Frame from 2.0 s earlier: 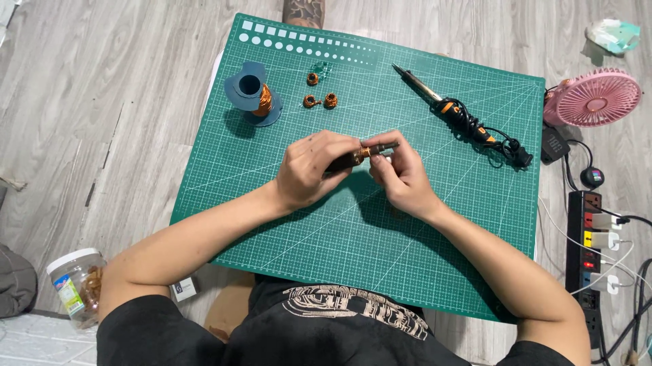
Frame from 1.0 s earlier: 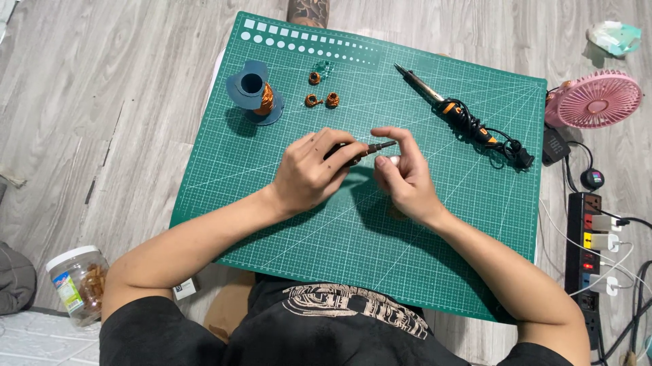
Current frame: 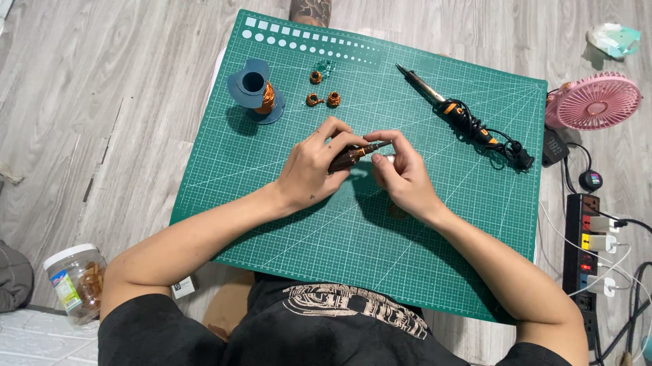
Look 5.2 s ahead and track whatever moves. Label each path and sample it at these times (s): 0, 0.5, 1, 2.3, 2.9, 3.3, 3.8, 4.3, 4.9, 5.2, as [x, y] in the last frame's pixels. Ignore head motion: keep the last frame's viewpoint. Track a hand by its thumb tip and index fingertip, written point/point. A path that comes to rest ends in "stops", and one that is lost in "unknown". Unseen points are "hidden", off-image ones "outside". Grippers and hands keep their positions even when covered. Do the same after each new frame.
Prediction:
dark-handled screwdriver with orange collar: [359, 153] [357, 154] [356, 163] [355, 160] [354, 162] [354, 162] [353, 163] [351, 161] [355, 164] [355, 167]
left hand: [346, 159]/[364, 142] [361, 153]/[362, 145] [355, 154]/[358, 176] [355, 158]/[359, 151] [352, 156]/[356, 153] [353, 158]/[358, 157] [350, 162]/[356, 160] [349, 158]/[353, 156] [351, 156]/[354, 159] [350, 159]/[356, 161]
right hand: [376, 156]/[365, 136] [371, 156]/[365, 145] [367, 162]/[361, 152] [366, 161]/[366, 156] [367, 160]/[367, 159] [367, 161]/[368, 158] [363, 161]/[362, 158] [365, 161]/[362, 158] [369, 161]/[366, 156] [368, 162]/[362, 144]

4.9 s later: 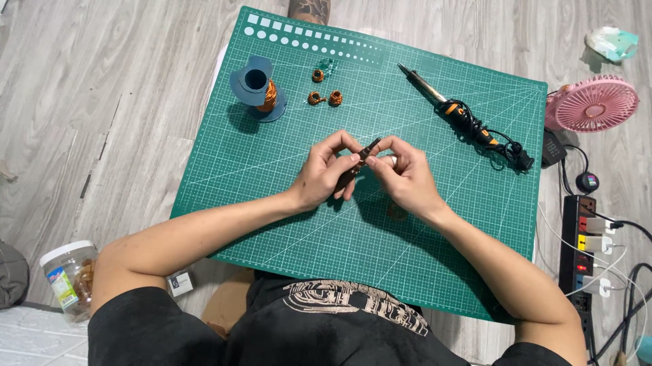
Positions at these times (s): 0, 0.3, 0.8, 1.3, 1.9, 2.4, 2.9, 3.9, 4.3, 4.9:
left hand: [353, 155]/[357, 158] [353, 158]/[359, 160] [365, 177]/[363, 150] [367, 162]/[374, 141] [365, 164]/[375, 140] [365, 160]/[372, 173] [363, 161]/[369, 178] [363, 161]/[366, 172] [360, 149]/[367, 163] [363, 148]/[368, 165]
right hand: [372, 160]/[368, 155] [371, 161]/[365, 143] [374, 158]/[369, 143] [381, 149]/[376, 137] [381, 152]/[377, 140] [372, 161]/[369, 150] [372, 162]/[368, 152] [374, 162]/[367, 152] [378, 161]/[368, 141] [379, 160]/[369, 136]

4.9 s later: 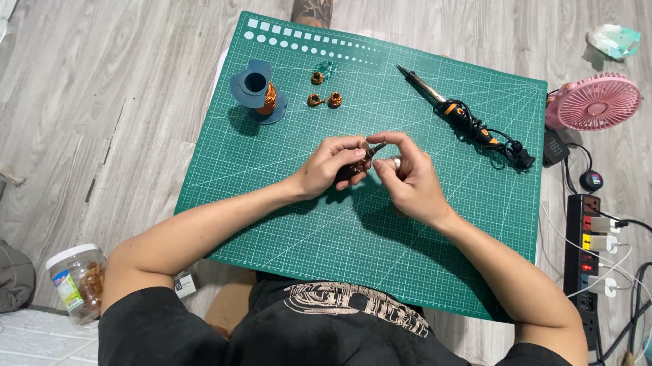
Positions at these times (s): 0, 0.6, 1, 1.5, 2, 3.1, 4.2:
dark-handled screwdriver with orange collar: [360, 162] [358, 169] [359, 170] [358, 168] [363, 152] stops
left hand: [363, 149]/[368, 166] [360, 158]/[368, 170] [360, 159]/[363, 166] [358, 157]/[367, 162] [366, 164]/[372, 142] stops
right hand: [378, 161]/[368, 138] [373, 168]/[365, 156] [373, 167]/[366, 157] [370, 164]/[364, 156] [380, 147]/[379, 144] [380, 146]/[378, 140] [380, 145]/[373, 136]

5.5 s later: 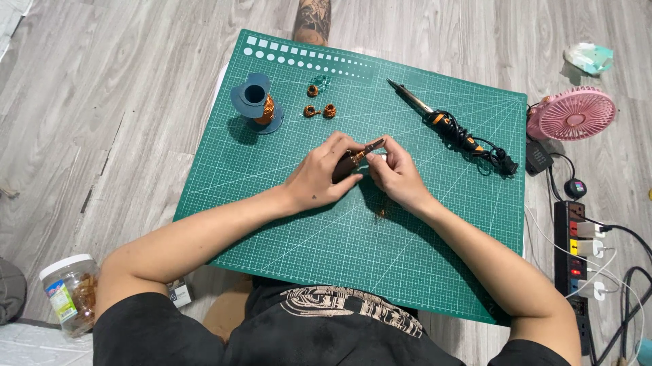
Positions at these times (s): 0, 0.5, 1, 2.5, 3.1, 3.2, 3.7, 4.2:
left hand: [360, 176]/[363, 151] [357, 166]/[361, 150] [355, 169]/[361, 145] [358, 166]/[362, 151] stops

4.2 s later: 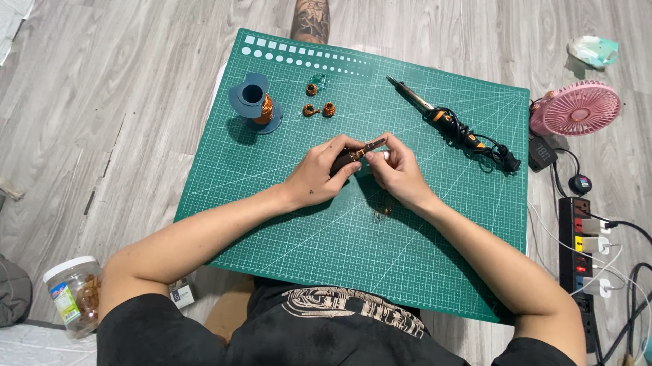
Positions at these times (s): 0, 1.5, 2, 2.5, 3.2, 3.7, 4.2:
left hand: [359, 162]/[363, 148] [350, 156]/[353, 172] [347, 156]/[351, 171] [353, 159]/[354, 172] [355, 159]/[352, 173] [360, 161]/[356, 166] [356, 160]/[353, 165]

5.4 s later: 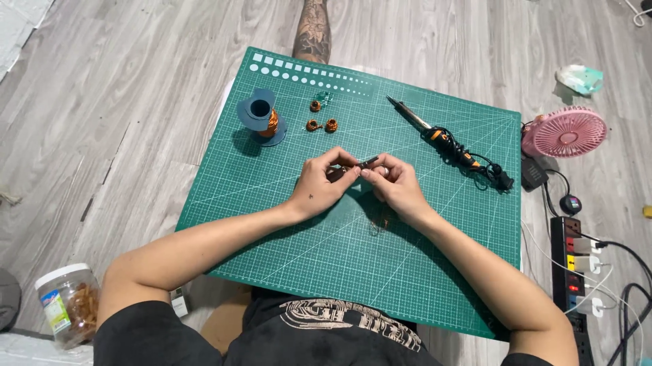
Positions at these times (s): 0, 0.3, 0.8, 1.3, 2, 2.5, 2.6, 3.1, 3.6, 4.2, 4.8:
left hand: [358, 171]/[358, 166] [354, 172]/[357, 168] [360, 175]/[358, 170] [358, 172]/[357, 174] [360, 175]/[357, 173] [357, 172]/[358, 179] [359, 171]/[357, 177] [355, 169]/[354, 177] [355, 168]/[353, 166] [360, 177]/[359, 180] [358, 178]/[358, 186]

